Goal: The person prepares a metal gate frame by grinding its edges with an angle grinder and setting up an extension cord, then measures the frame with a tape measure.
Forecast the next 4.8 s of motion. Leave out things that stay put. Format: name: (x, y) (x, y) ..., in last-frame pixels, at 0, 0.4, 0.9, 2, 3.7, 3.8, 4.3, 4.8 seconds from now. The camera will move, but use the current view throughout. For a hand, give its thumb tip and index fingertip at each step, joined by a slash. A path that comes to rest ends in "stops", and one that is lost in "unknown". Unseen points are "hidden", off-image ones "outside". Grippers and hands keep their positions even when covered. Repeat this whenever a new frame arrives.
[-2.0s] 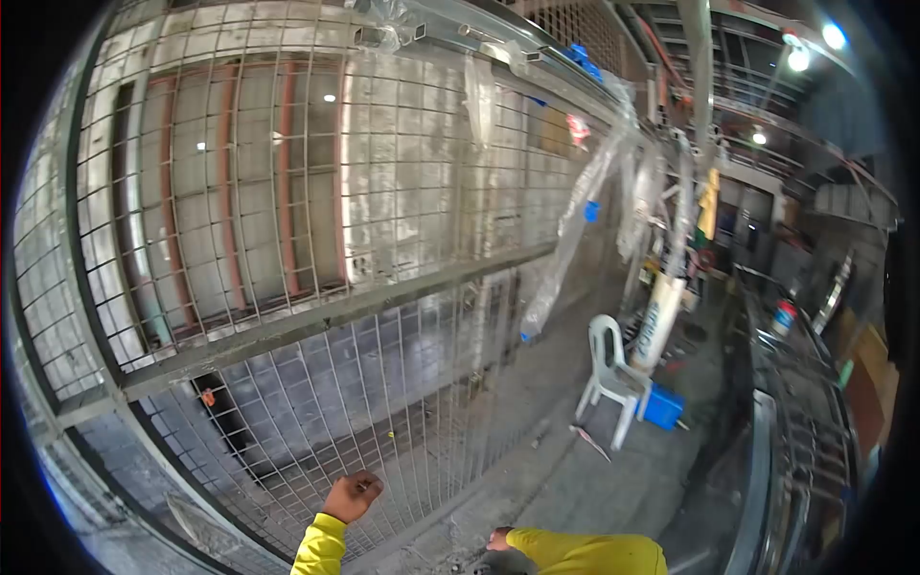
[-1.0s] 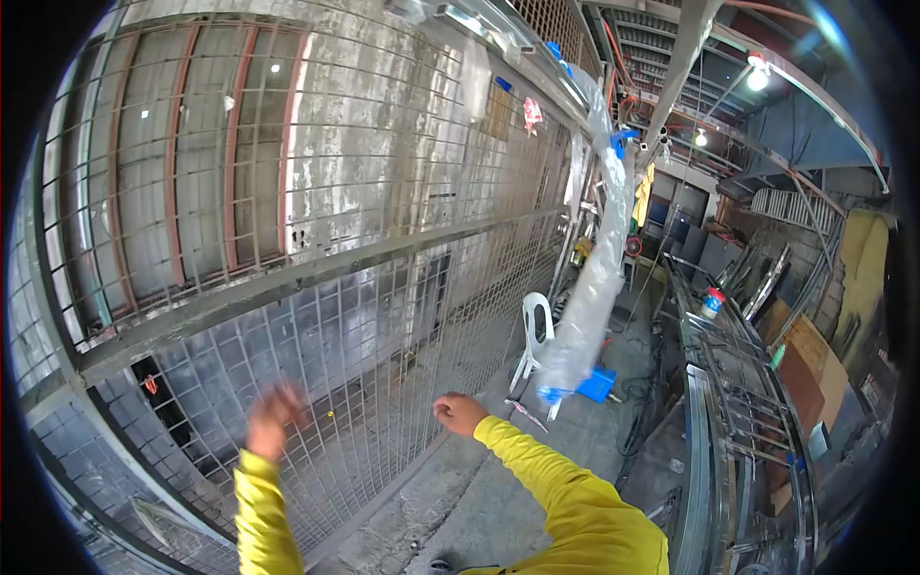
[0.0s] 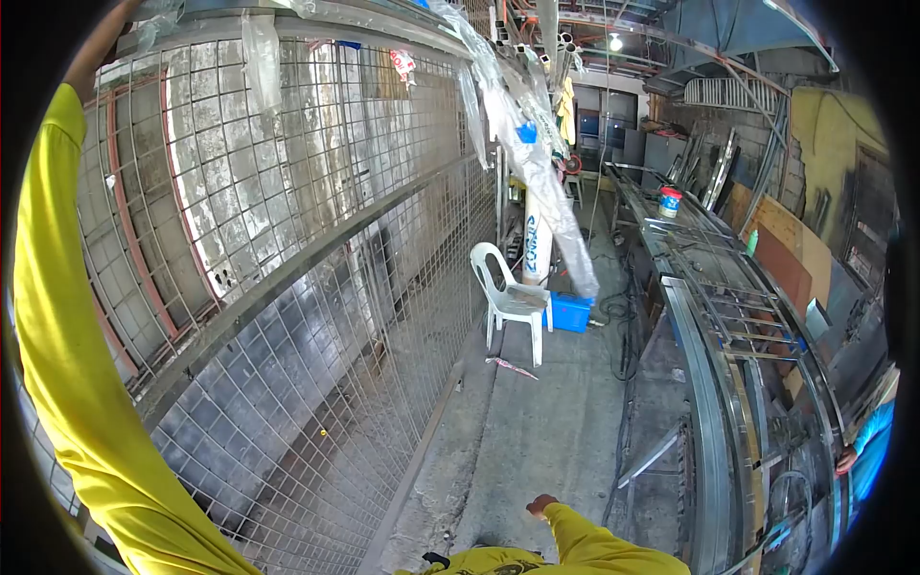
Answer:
right hand: (526, 508)/(536, 507) (535, 521)/(547, 528) (538, 519)/(545, 520) (597, 431)/(599, 438) (570, 454)/(569, 462) (565, 461)/(567, 470) (562, 498)/(558, 496) (559, 496)/(555, 496)

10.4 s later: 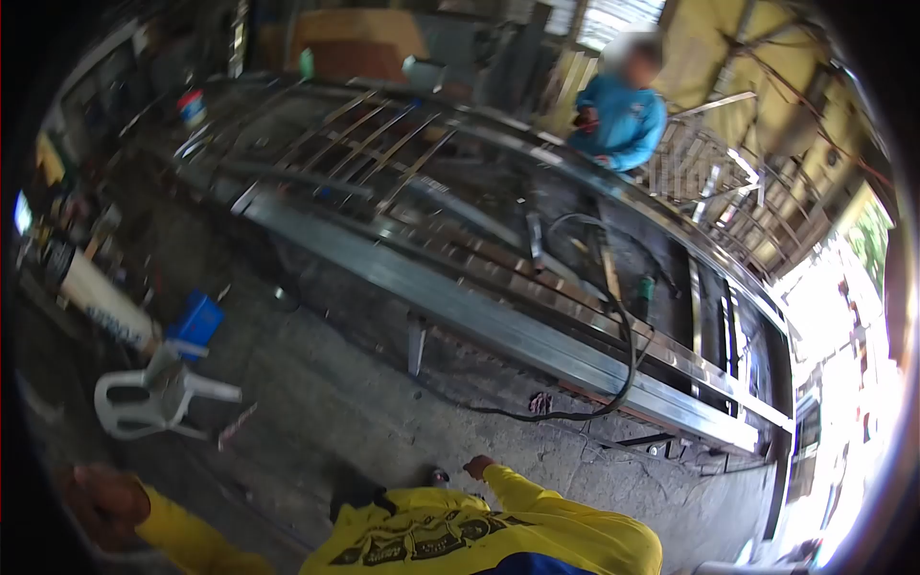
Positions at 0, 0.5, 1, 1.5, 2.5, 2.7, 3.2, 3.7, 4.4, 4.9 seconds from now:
left hand: (74, 463)/(88, 470) (156, 375)/(157, 384) (165, 299)/(161, 307) (161, 227)/(157, 233) (130, 227)/(132, 230) (125, 215)/(126, 220) (121, 234)/(122, 240) (107, 199)/(107, 204) (108, 191)/(108, 197) (101, 186)/(101, 190)
right hand: (472, 474)/(468, 468) (410, 439)/(411, 437) (276, 328)/(286, 331) (198, 267)/(204, 270) (142, 214)/(146, 216) (148, 209)/(152, 210) (144, 197)/(146, 197) (126, 176)/(127, 178) (121, 166)/(122, 168) (114, 169)/(115, 170)

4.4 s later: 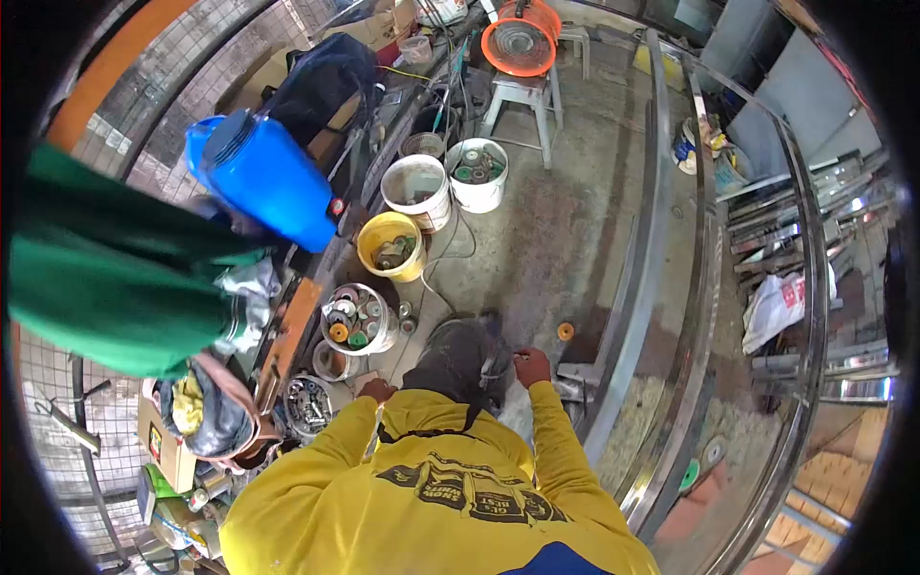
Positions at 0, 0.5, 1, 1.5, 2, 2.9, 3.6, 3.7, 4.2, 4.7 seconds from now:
black bag: (325, 89) (325, 89) (325, 89) (324, 72) (308, 73) (335, 65) stops
left hand: (397, 387)/(387, 388) (452, 211)/(444, 219) (364, 31)/(333, 20) (335, 43)/(324, 45) (297, 55)/(292, 63) (505, 185)/(508, 197) (554, 156)/(558, 166) (558, 155)/(562, 165) (589, 156)/(591, 167) (609, 156)/(609, 166)
right hand: (514, 355)/(517, 353) (541, 205)/(543, 207) (541, 126)/(542, 129) (531, 107)/(532, 110) (538, 117)/(538, 119) (495, 166)/(491, 168) (506, 155)/(499, 160) (510, 154)/(504, 159) (533, 167)/(528, 172) (552, 166)/(545, 173)

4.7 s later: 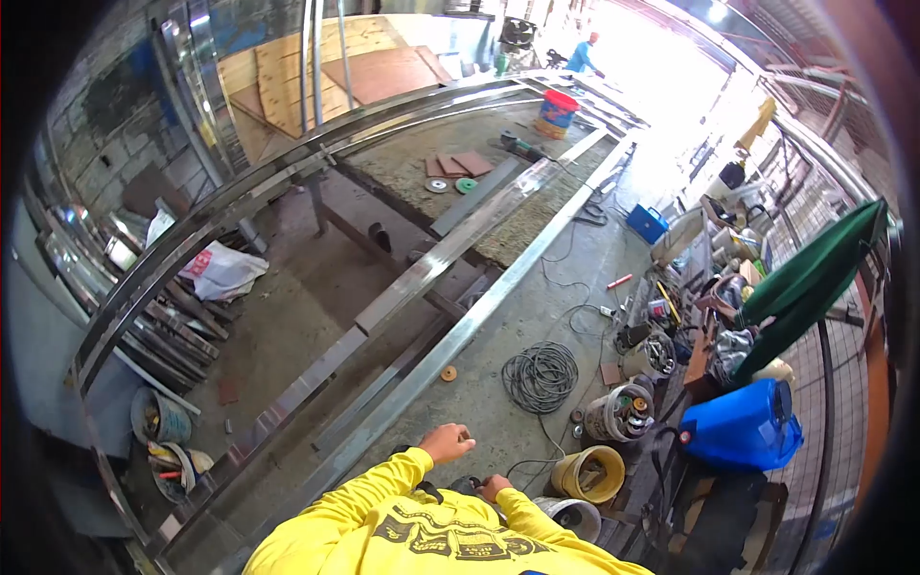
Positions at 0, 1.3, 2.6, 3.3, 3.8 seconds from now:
left hand: (472, 443)/(466, 438) (466, 452)/(459, 451) (498, 464)/(487, 459) (515, 480)/(506, 474) (509, 481)/(506, 474)
right hand: (477, 489)/(482, 486) (486, 491)/(491, 489) (511, 507)/(516, 505) (529, 524)/(530, 524) (518, 526)/(514, 530)

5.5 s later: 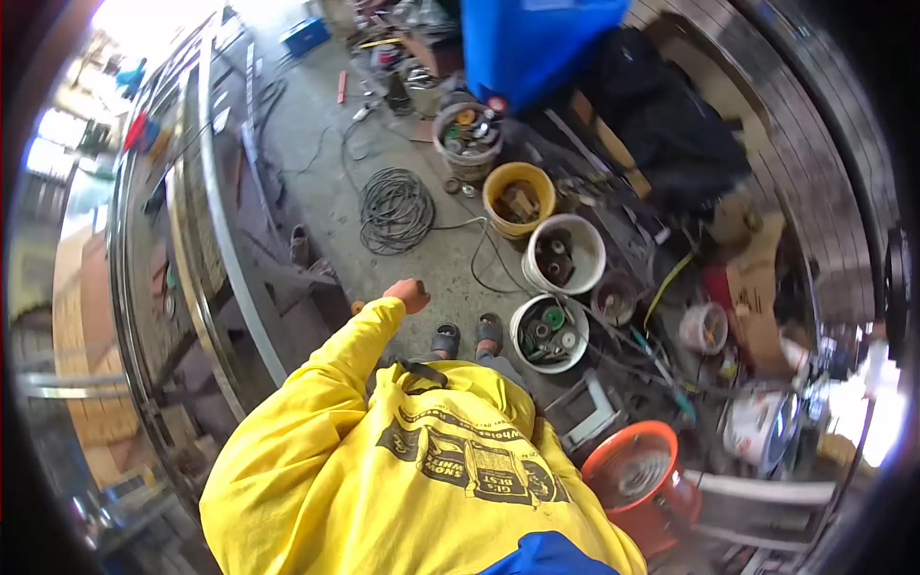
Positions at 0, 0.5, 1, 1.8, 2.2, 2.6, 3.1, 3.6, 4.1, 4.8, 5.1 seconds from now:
left hand: (426, 297)/(418, 297) (380, 339)/(373, 341) (314, 256)/(314, 260) (280, 151)/(280, 159) (256, 76)/(256, 82) (251, 56)/(252, 59) (235, 57)/(237, 61) (244, 63)/(243, 66) (250, 67)/(252, 69) (241, 57)/(241, 61) (244, 53)/(242, 61)
right hand: (521, 403)/(525, 407) (534, 291)/(535, 293) (464, 236)/(468, 237) (360, 106)/(365, 106) (321, 52)/(324, 54) (302, 42)/(307, 43) (286, 37)/(292, 37) (282, 29)/(286, 29) (271, 32)/(276, 31) (273, 33)/(278, 34) (279, 32)/(283, 34)

